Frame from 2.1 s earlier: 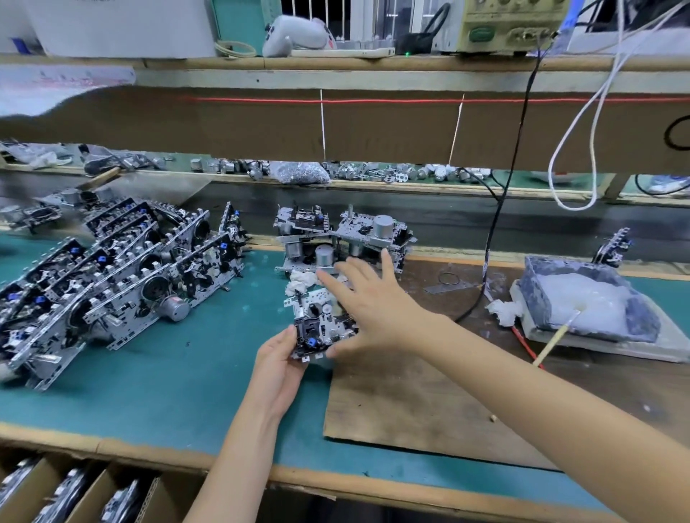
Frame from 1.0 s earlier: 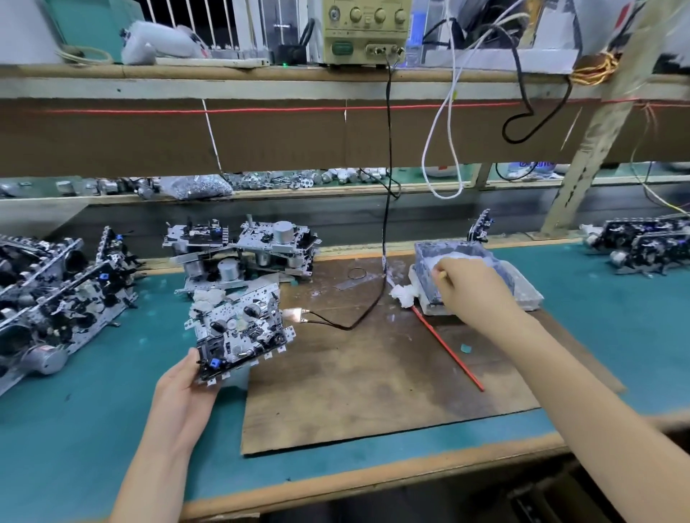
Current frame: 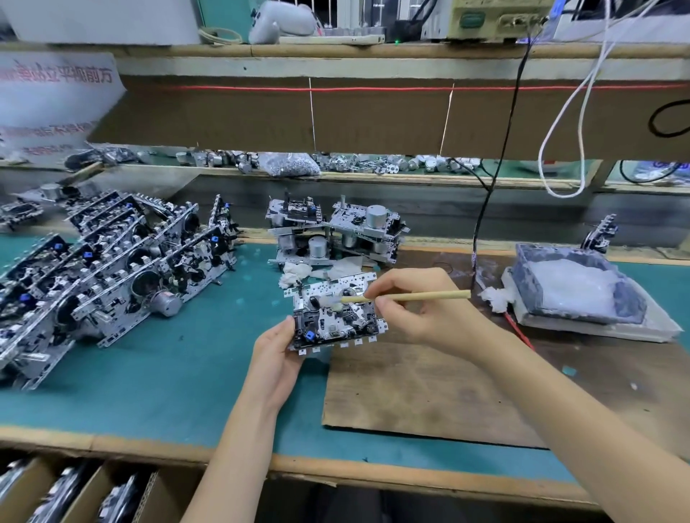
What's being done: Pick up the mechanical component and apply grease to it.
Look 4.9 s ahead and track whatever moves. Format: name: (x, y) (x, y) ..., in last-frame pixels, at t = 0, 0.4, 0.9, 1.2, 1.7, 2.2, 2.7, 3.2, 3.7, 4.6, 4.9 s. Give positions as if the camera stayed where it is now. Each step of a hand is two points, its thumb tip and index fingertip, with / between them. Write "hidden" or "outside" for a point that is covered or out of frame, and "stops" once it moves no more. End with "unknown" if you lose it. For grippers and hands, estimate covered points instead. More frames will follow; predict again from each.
wooden grease brush: (397, 298) (395, 297) (391, 288) (347, 288) (362, 280) (388, 308) (384, 308) (380, 323) (378, 323) (395, 312) (390, 315)
right hand: (378, 299)/(362, 301) (374, 298)/(360, 301) (369, 283)/(350, 274) (330, 350)/(327, 270) (342, 287)/(330, 262) (356, 296)/(358, 307) (359, 298)/(360, 310) (369, 319)/(359, 315) (368, 319)/(357, 315) (378, 306)/(365, 301) (377, 311)/(365, 309)

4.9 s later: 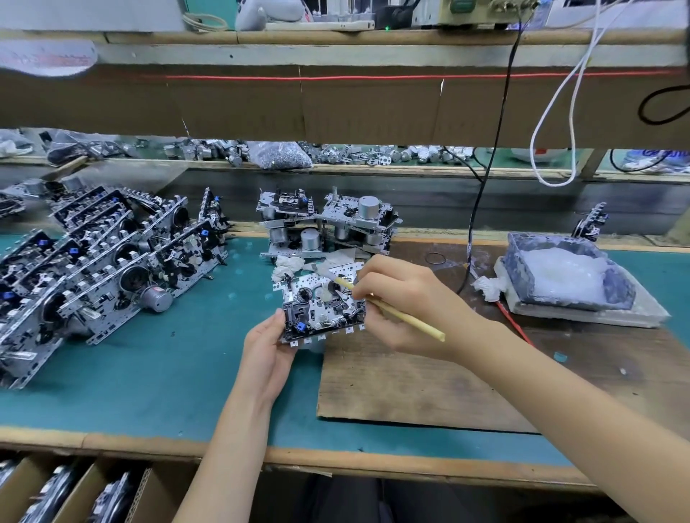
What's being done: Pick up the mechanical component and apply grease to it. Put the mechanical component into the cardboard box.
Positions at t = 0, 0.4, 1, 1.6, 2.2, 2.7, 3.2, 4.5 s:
metal cassette mechanism with blue part: (321, 304) (321, 304) (330, 296) (348, 295) (341, 289) (350, 271) hidden hidden
wooden grease brush: (383, 305) (376, 317) (501, 310) (504, 319) (521, 384) stops
left hand: (284, 308)/(310, 307) (284, 307)/(312, 310) (290, 303)/(313, 305) (309, 301)/(332, 304) (304, 300)/(331, 298) (318, 298)/(341, 287) unknown
right hand: (370, 302)/(358, 300) (364, 311)/(352, 309) (511, 322)/(504, 303) (509, 329)/(507, 316) (347, 314)/(355, 344) (337, 299)/(330, 292) unknown

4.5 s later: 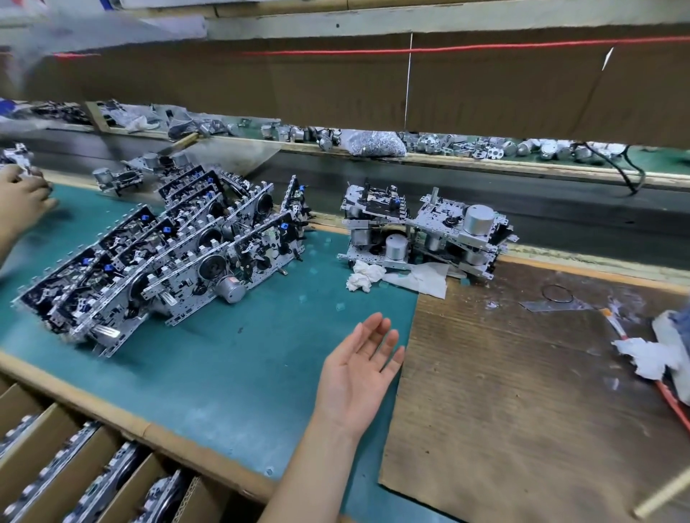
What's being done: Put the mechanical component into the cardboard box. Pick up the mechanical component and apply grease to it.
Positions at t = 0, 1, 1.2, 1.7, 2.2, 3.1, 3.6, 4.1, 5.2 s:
metal cassette mechanism with blue part: hidden hidden hidden hidden hidden (435, 344) (433, 302) hidden hidden

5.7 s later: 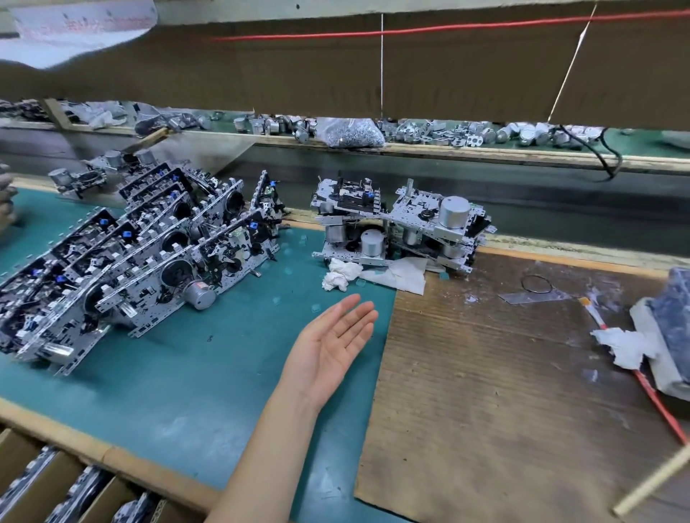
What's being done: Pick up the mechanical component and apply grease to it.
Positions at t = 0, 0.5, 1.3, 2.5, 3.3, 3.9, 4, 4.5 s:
metal cassette mechanism with blue part: hidden hidden hidden hidden (413, 319) (404, 338) (406, 332) (392, 250)
black power cable with connector: (682, 317) (682, 317) (682, 317) (682, 317) (682, 317) (606, 272) (599, 266) (606, 237)

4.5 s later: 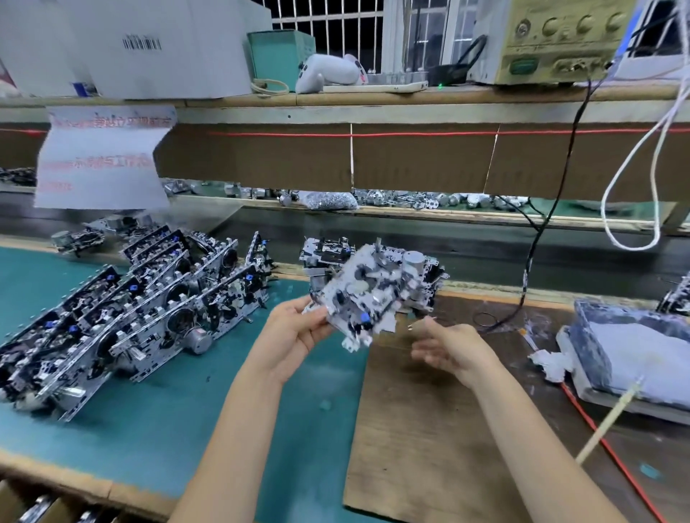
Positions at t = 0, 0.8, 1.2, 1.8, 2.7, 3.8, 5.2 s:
metal cassette mechanism with blue part: (367, 293) (348, 252) stops
metal cassette mechanism with blue part: (234, 299) (234, 299) (233, 297) (288, 332) (361, 352) (368, 353) (371, 354)
black power cable with connector: (525, 280) (525, 280) (525, 280) (525, 280) (531, 284) (510, 315) (516, 317)
left hand: (328, 313)/(337, 302) (293, 252)/(293, 259) (225, 295)/(220, 285) (267, 349)/(276, 352) (329, 377)/(344, 367) (339, 376)/(356, 359) (344, 385)/(354, 365)
right hand: (420, 320)/(414, 334) (362, 336)/(360, 352) (346, 349)/(343, 365) (331, 352)/(326, 326) (414, 317)/(424, 324) (423, 334)/(444, 365) (416, 335)/(435, 367)

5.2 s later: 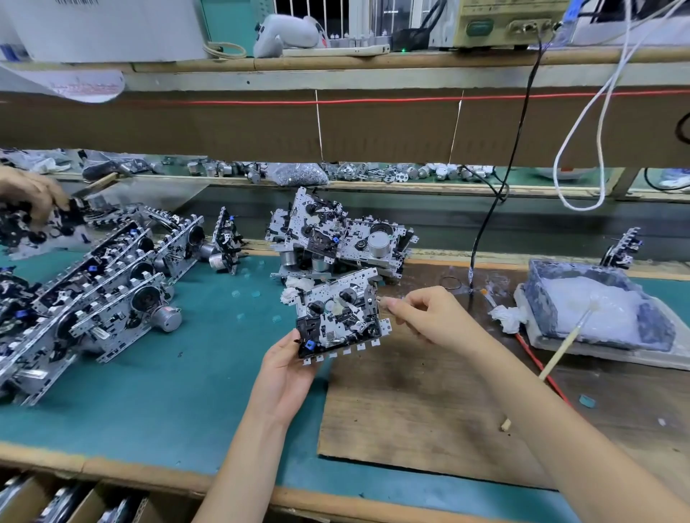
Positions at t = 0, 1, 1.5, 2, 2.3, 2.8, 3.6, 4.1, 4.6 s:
wooden grease brush: (552, 363) (552, 363) (579, 345) (559, 308) (446, 325) (418, 323) (368, 310) (381, 319) (400, 360)
metal cassette mechanism with blue part: (340, 316) (346, 318) (350, 322) (350, 323) (352, 325) (355, 326) (345, 326) stops
black power cable with connector: (471, 270) (487, 269) stops
left hand: (311, 343)/(324, 328) (308, 333)/(330, 329) (311, 333)/(331, 336) (310, 332)/(334, 331) (312, 332)/(335, 328) (316, 333)/(340, 329) (315, 334)/(339, 330) (312, 333)/(333, 328) (308, 329)/(327, 322)
right hand: (383, 296)/(402, 325) (455, 309)/(468, 308) (574, 343)/(546, 339) (494, 274)/(472, 271) (413, 301)/(401, 306) (396, 306)/(385, 309) (354, 371)/(352, 287) (370, 313)/(359, 288) (377, 335)/(369, 335)

